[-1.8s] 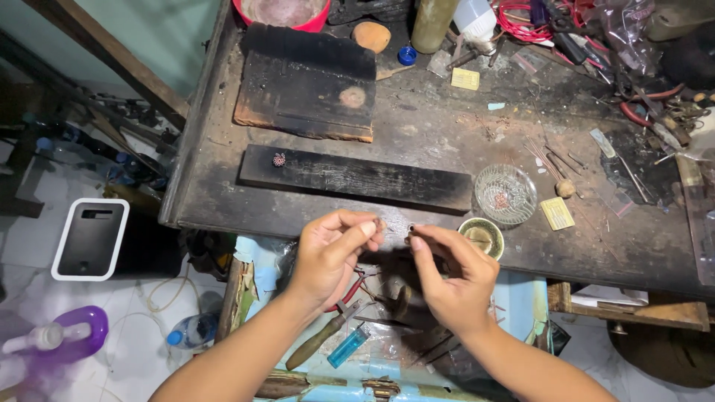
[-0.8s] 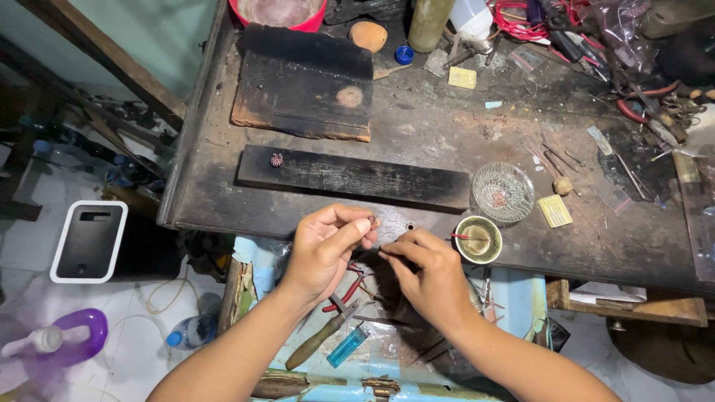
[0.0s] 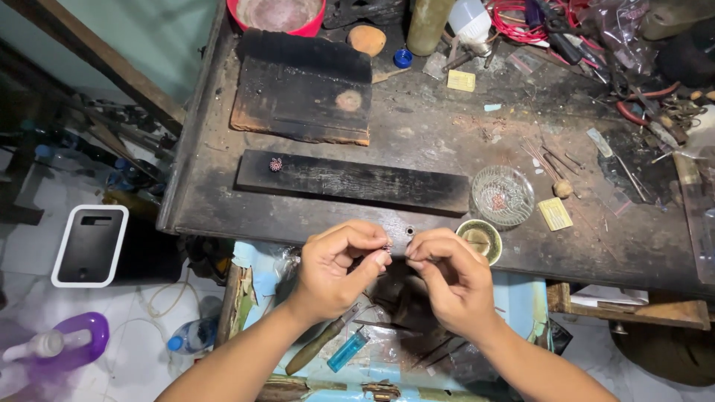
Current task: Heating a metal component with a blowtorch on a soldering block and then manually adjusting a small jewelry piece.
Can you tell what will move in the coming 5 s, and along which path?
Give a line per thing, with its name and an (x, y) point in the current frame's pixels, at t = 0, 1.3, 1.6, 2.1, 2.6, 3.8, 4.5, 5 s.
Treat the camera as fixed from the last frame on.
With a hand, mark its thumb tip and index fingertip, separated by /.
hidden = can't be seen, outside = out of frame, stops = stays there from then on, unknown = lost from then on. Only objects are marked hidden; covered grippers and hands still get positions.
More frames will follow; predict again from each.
small beaded copper jewelry piece: (387, 249) (395, 261) stops
left hand: (380, 260)/(381, 252) (385, 273)/(384, 264) (385, 272)/(383, 265) (384, 275)/(385, 266) (384, 274)/(385, 267) (392, 266)/(386, 269) stops
right hand: (415, 265)/(414, 261) (413, 273)/(434, 265) (412, 272)/(435, 262) (410, 273)/(437, 254) (410, 274)/(437, 254) (408, 265)/(426, 250) stops

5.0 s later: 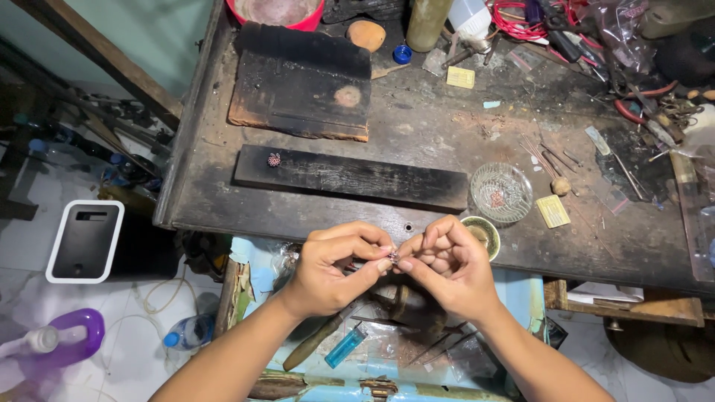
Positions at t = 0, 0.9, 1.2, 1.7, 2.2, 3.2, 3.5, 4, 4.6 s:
small beaded copper jewelry piece: (394, 257) (394, 254) (401, 259) (406, 266) (406, 269) stops
left hand: (389, 259)/(383, 265) (388, 253)/(392, 239) (390, 250)/(396, 250) (398, 260)/(399, 263) (397, 274)/(395, 265) stops
right hand: (406, 261)/(425, 246) (397, 259)/(404, 241) (400, 259)/(409, 254) (403, 268)/(415, 261) (407, 276)/(415, 263) stops

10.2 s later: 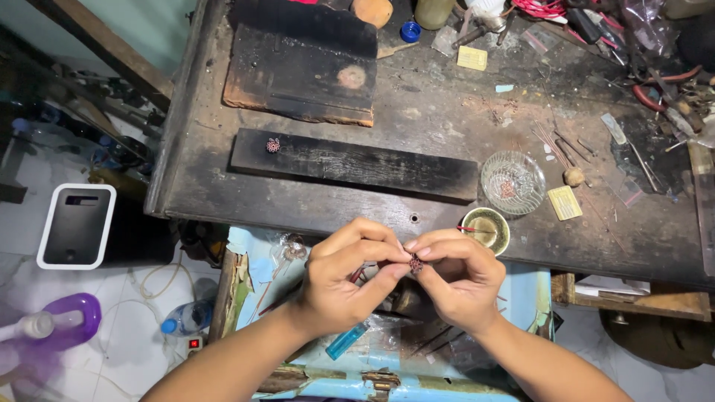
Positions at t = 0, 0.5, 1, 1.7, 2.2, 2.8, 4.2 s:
small beaded copper jewelry piece: (416, 265) (415, 262) (413, 260) (413, 253) stops
left hand: (403, 270)/(405, 261) (398, 267)/(402, 257) (400, 267)/(399, 260) (405, 252)/(406, 242) (404, 246)/(404, 243) (405, 247)/(402, 241) (402, 247)/(404, 237)
right hand: (418, 267)/(426, 258) (414, 267)/(424, 254) (414, 267)/(422, 254) (409, 257)/(421, 235) (403, 258)/(409, 241) (404, 256)/(408, 242) (419, 252)/(432, 235)

